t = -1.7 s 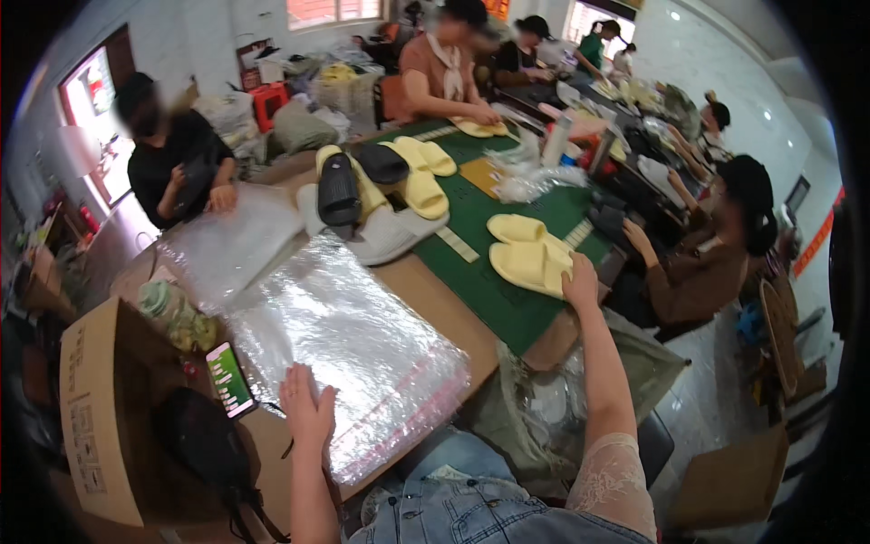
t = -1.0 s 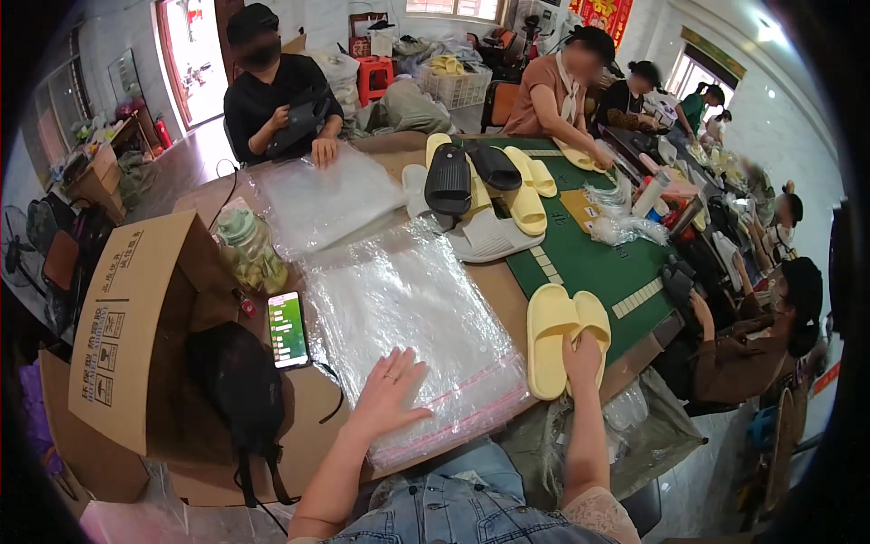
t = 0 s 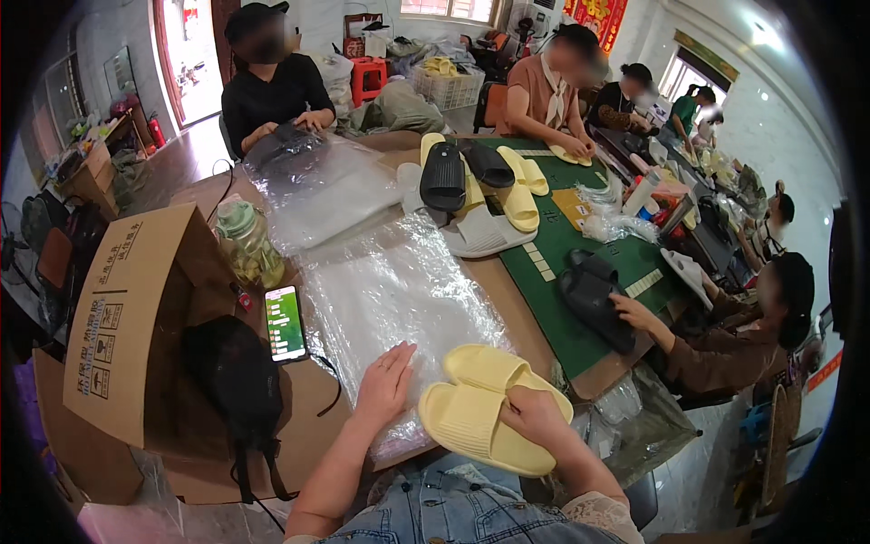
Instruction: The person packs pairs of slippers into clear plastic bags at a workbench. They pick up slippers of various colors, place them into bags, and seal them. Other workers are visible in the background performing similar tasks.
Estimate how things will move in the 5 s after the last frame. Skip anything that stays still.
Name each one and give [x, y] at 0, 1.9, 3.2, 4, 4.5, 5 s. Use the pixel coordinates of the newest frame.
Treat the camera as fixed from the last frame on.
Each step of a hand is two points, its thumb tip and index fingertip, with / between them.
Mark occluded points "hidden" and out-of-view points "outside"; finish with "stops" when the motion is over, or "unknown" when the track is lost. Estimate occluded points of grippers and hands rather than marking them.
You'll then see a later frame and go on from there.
pair of yellow slippers: [493, 408] [420, 313] [625, 424] [557, 427] stops
pair of black slippers: [595, 298] [595, 298] [595, 298] [595, 298] [589, 299] [545, 338]
clear plastic bag: [401, 326] [414, 326] [616, 439] [569, 430] [569, 430] hidden
left hand: [408, 370]/[413, 348] [395, 368]/[370, 342] [392, 374]/[361, 343] [394, 378]/[362, 345] [401, 377]/[364, 345] [430, 411]/[420, 367]
right hand: [499, 410]/[514, 408] [418, 311]/[437, 308] [619, 427]/[621, 431] [580, 419]/[577, 420] [596, 310]/[606, 290] [551, 342]/[564, 334]

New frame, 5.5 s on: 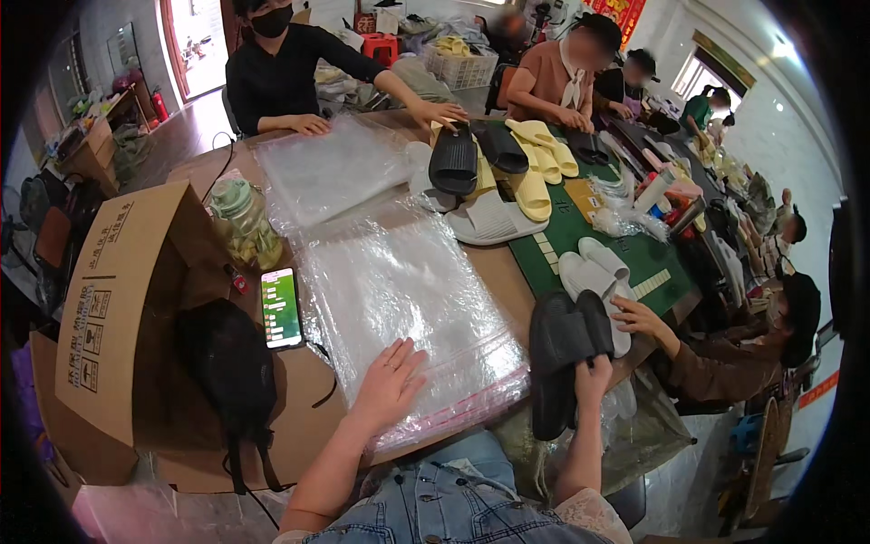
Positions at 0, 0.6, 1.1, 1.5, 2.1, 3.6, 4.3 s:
pair of black slippers: [567, 354] [523, 391] [472, 416] [474, 403] [440, 372] [428, 340] [419, 314]
left hand: [421, 381]/[421, 354] [409, 377]/[405, 355] [406, 363]/[407, 354] [417, 377]/[425, 364] [424, 386]/[432, 374] [422, 407]/[435, 400] [425, 412]/[436, 404]
right hand: [580, 355]/[585, 354] [538, 394]/[544, 374] [491, 426]/[504, 417] [472, 408]/[488, 406] [440, 383]/[455, 381] [430, 337]/[444, 343] [416, 304]/[431, 308]

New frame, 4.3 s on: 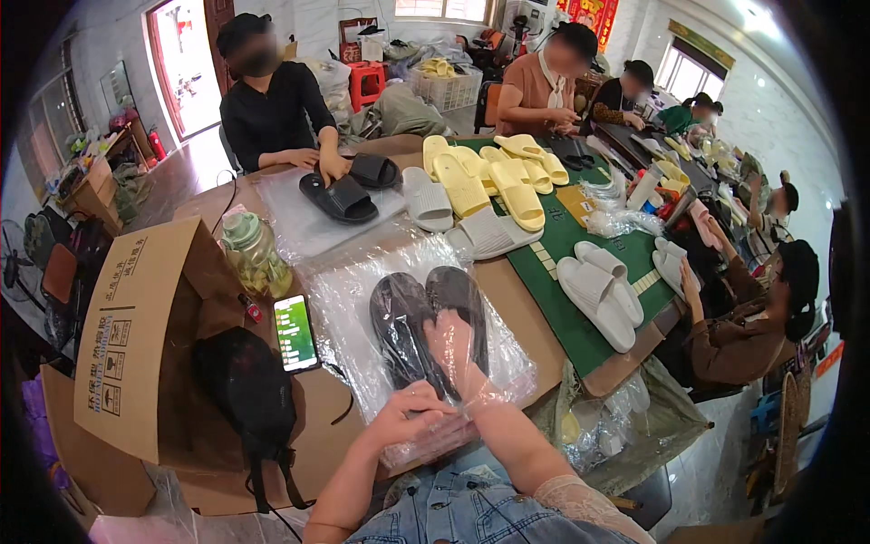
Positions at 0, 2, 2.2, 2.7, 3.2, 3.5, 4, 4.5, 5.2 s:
pair of black slippers: [428, 330] [439, 352] [465, 371] [663, 423] [594, 420] [556, 416] [556, 416] [556, 416] hidden
pair of light gray slippers: [600, 292] [600, 292] [600, 292] [600, 292] [600, 292] [600, 292] [583, 300] [560, 322] [534, 398]
clear plastic bag: [421, 340] [431, 349] [462, 366] [668, 424] [597, 423] [557, 420] [557, 420] [557, 420] hidden
left hand: [441, 419]/[451, 411] [396, 366]/[361, 345] [395, 366]/[364, 344] [405, 382]/[374, 349] [400, 382]/[373, 349] unknown
right hand: [424, 321]/[439, 324] [438, 343]/[449, 345] [469, 370]/[479, 372] [671, 410]/[673, 419] [539, 413]/[542, 407] [562, 401]/[558, 401] [577, 317]/[585, 296] [563, 327]/[571, 322] [541, 411]/[534, 393]

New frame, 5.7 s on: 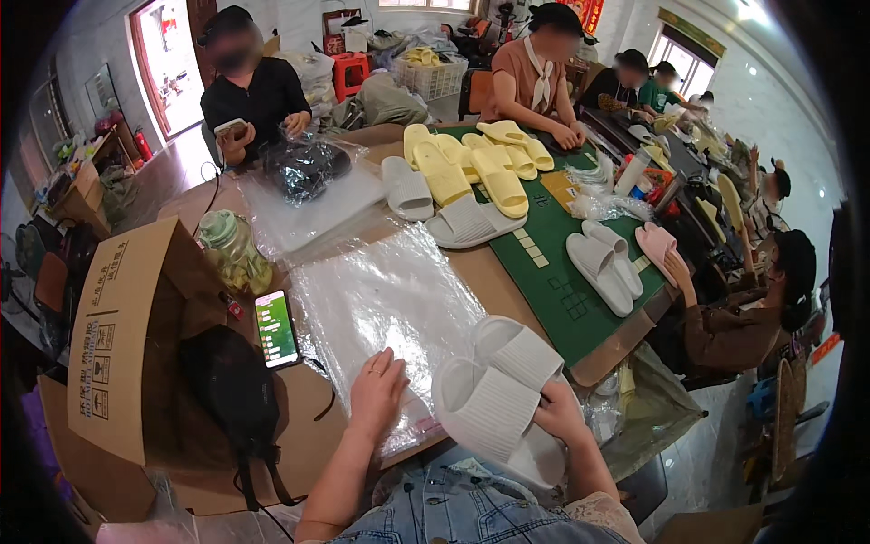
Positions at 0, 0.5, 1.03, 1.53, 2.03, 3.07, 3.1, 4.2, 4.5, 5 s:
pair of light gray slippers: [504, 397] [460, 427] [472, 419] [463, 395] [430, 377] [412, 326] [411, 326] [415, 333] stops
left hand: [407, 382]/[402, 364] [402, 372]/[402, 365] [408, 370]/[410, 363] [440, 393]/[444, 386] [411, 395]/[416, 390] [427, 416]/[429, 407] [424, 408]/[425, 396] [404, 375]/[400, 347] [393, 366]/[386, 337] [360, 348]/[337, 317]
right hand: [521, 403]/[516, 386] [489, 425]/[485, 409] [479, 422]/[493, 414] [464, 393]/[478, 389] [420, 390]/[433, 380] [405, 320]/[417, 320] [405, 321]/[418, 321] [485, 426]/[485, 428] [417, 328]/[435, 320] [409, 330]/[418, 330]

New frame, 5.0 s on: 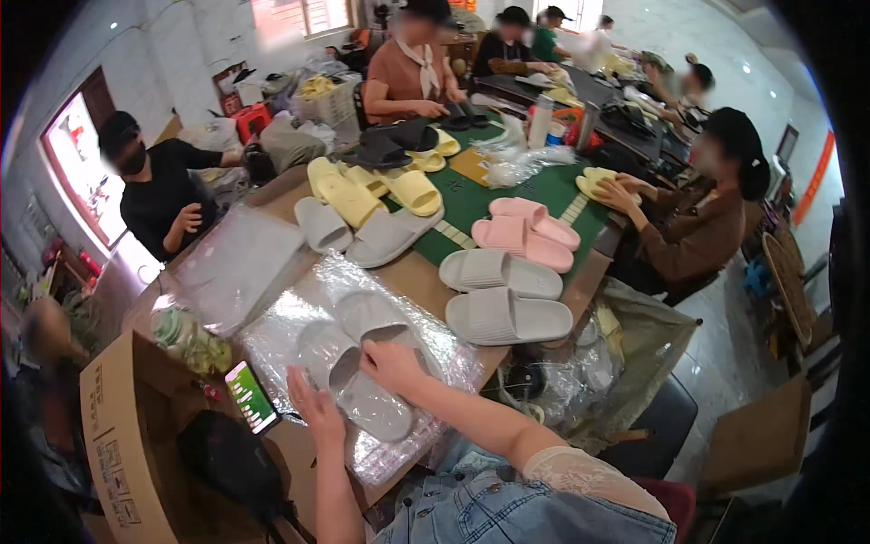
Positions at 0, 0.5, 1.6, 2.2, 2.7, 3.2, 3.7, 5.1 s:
pair of light gray slippers: [363, 360] [633, 305] [583, 380] stops
pair of light gray slippers: [504, 295] [504, 295] [506, 294] [527, 329] [464, 401] [415, 388] [414, 388] [365, 351]
clear plastic bag: [362, 364] [630, 315] [582, 376] stops
left hand: [326, 389]/[296, 368] [325, 388]/[306, 369] [396, 418]/[377, 386] [377, 404]/[371, 384] [367, 394]/[365, 376] [376, 403]/[385, 383] [376, 402]/[382, 383] [350, 389]/[323, 373]
right hand: [364, 357]/[373, 354] [630, 314]/[628, 309] [512, 297]/[506, 279] [531, 331]/[529, 323] [473, 404]/[473, 392] [416, 391]/[425, 382] [416, 392]/[423, 381] [364, 347]/[385, 332]

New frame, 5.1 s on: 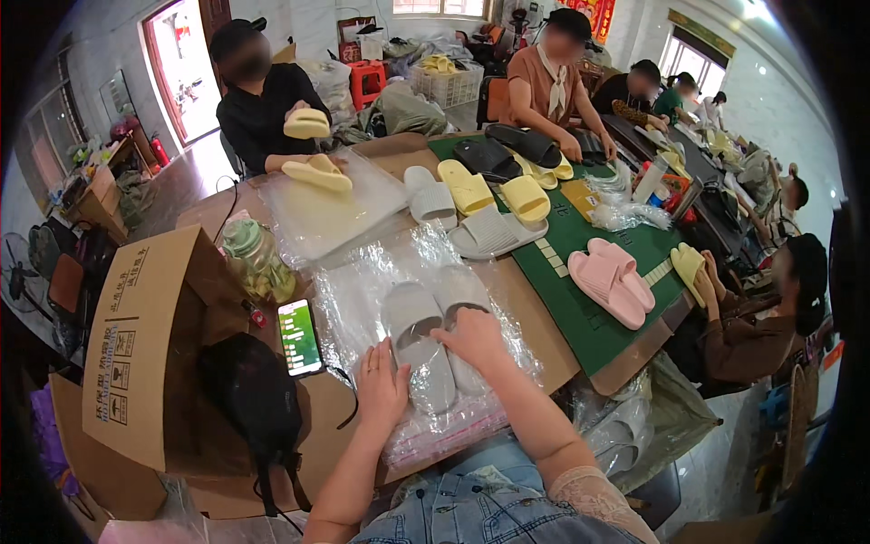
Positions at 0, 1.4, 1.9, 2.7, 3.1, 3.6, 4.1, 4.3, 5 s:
pair of light gray slippers: [438, 335] [458, 367] [468, 361] [694, 368] [628, 416] [638, 421] stops
pair of pink slippers: [612, 282] [612, 282] [612, 282] [612, 282] [612, 282] [612, 282] [610, 278] [601, 288] [574, 339]
clear plastic bag: [428, 340] [443, 356] [460, 357] [692, 371] [627, 419] [638, 420] stops
left hand: [406, 366]/[385, 341] [407, 368]/[384, 346] [405, 369]/[383, 347] [391, 369]/[379, 347] [384, 371]/[374, 349] [398, 373]/[385, 350] [410, 376]/[389, 353] [424, 383]/[402, 352] [428, 388]/[431, 373]
right hand: [436, 330]/[460, 323] [463, 372]/[475, 368] [458, 363]/[467, 353] [674, 389]/[677, 387] [612, 419]/[626, 423] [643, 405]/[655, 405] [611, 276]/[626, 261] [608, 278]/[614, 286] [581, 331]/[589, 341]

